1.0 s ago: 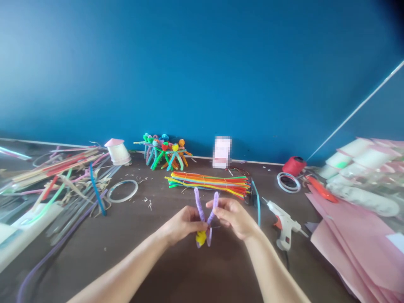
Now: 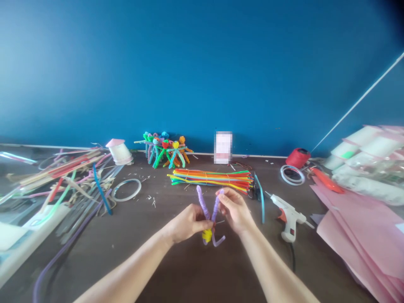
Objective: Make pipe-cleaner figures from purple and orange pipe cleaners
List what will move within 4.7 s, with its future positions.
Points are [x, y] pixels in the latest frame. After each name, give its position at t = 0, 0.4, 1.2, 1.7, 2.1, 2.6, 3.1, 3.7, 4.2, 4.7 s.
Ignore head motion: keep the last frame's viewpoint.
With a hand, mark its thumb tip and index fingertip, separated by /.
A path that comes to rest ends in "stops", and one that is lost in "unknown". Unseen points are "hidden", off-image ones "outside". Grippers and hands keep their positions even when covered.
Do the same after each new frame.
purple pipe-cleaner figure with yellow head: [210, 222] [206, 210] [202, 204] [200, 201] [202, 206] [206, 213] [202, 202] [204, 208] [202, 206] [199, 203]
left hand: [215, 224]/[215, 229] [212, 209]/[211, 214] [206, 206]/[204, 206] [205, 202]/[202, 202] [205, 209]/[202, 209] [210, 219]/[210, 215] [205, 203]/[202, 201] [206, 211]/[206, 210] [205, 208]/[203, 204] [203, 203]/[200, 201]
right hand: [219, 195]/[219, 195] [222, 191]/[219, 190] [213, 206]/[209, 207] [212, 209]/[207, 209] [211, 207]/[207, 211] [213, 210]/[214, 210] [208, 209]/[209, 215] [214, 203]/[211, 205] [210, 212]/[212, 216] [207, 213]/[206, 220]

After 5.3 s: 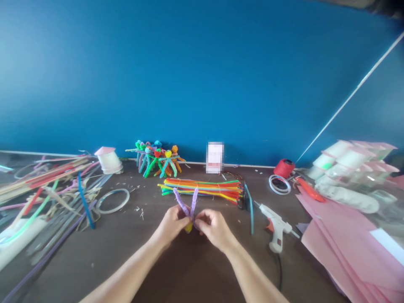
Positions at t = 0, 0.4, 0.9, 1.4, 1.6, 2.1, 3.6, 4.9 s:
right hand: [195, 221]/[195, 222] [197, 220]/[197, 221] [197, 222]/[198, 218] [197, 218]/[199, 223] [197, 217]/[199, 220] [200, 212]/[200, 217] [193, 223]/[193, 217] [201, 217]/[200, 218]

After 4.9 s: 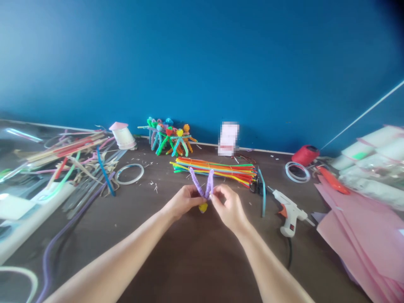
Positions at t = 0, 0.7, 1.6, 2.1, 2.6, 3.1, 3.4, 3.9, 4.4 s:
purple pipe-cleaner figure with yellow head: [205, 197] [208, 203] [201, 190] [203, 195] [206, 199] [204, 199] [200, 191] [201, 197] [201, 194]
left hand: [207, 201]/[208, 199] [209, 206]/[211, 205] [203, 191]/[201, 190] [206, 196]/[205, 195] [208, 205]/[209, 203] [210, 201]/[209, 199] [205, 190]/[201, 190] [207, 199]/[203, 199] [207, 194]/[205, 191]
right hand: [214, 196]/[212, 197] [213, 199]/[215, 199] [209, 197]/[207, 202] [213, 196]/[208, 194] [212, 197]/[214, 206] [214, 196]/[217, 197] [208, 195]/[211, 201] [212, 196]/[210, 200] [209, 197]/[213, 206]

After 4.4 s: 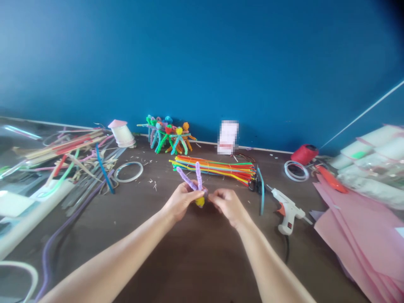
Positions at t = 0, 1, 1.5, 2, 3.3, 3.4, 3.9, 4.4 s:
left hand: [206, 192]/[204, 189] [198, 184]/[202, 185] [201, 188]/[202, 189] [204, 190]/[203, 191] [206, 194]/[204, 196] [205, 195]/[204, 196] [203, 195]/[203, 200] [208, 202]/[207, 201]
right hand: [208, 194]/[211, 204] [210, 194]/[207, 193] [210, 197]/[205, 193] [209, 197]/[204, 193] [211, 195]/[207, 193] [211, 194]/[208, 195] [211, 193]/[210, 196] [212, 197]/[217, 202]

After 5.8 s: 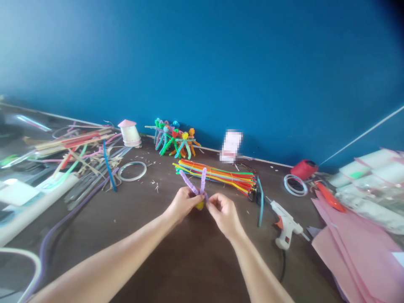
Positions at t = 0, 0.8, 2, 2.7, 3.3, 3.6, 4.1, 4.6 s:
purple pipe-cleaner figure with yellow head: [201, 195] [202, 200] [208, 204] [203, 198] [200, 196] [201, 197] [205, 197] [201, 199]
left hand: [206, 196]/[205, 195] [207, 199]/[205, 200] [210, 205]/[210, 209] [208, 199]/[205, 200] [204, 195]/[203, 196] [206, 198]/[204, 199] [204, 201]/[204, 204] [208, 200]/[205, 202]
right hand: [207, 203]/[208, 206] [209, 202]/[207, 199] [215, 201]/[218, 209] [212, 200]/[211, 205] [216, 201]/[211, 190] [213, 202]/[208, 197] [214, 199]/[212, 202] [221, 199]/[216, 193]

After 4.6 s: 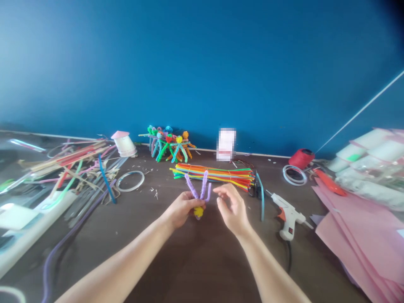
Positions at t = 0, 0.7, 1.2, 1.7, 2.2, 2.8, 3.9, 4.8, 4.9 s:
left hand: [207, 201]/[205, 203] [206, 204]/[205, 203] [208, 205]/[207, 204] [205, 196]/[203, 198] [204, 195]/[204, 195] [200, 192]/[202, 195] [205, 197]/[203, 200] stops
right hand: [220, 198]/[214, 193] [219, 199]/[206, 195] [215, 201]/[207, 197] [211, 203]/[208, 204] [211, 205]/[208, 206] [215, 199]/[210, 197] [211, 202]/[206, 196] [216, 194]/[214, 199] [218, 195]/[215, 192]

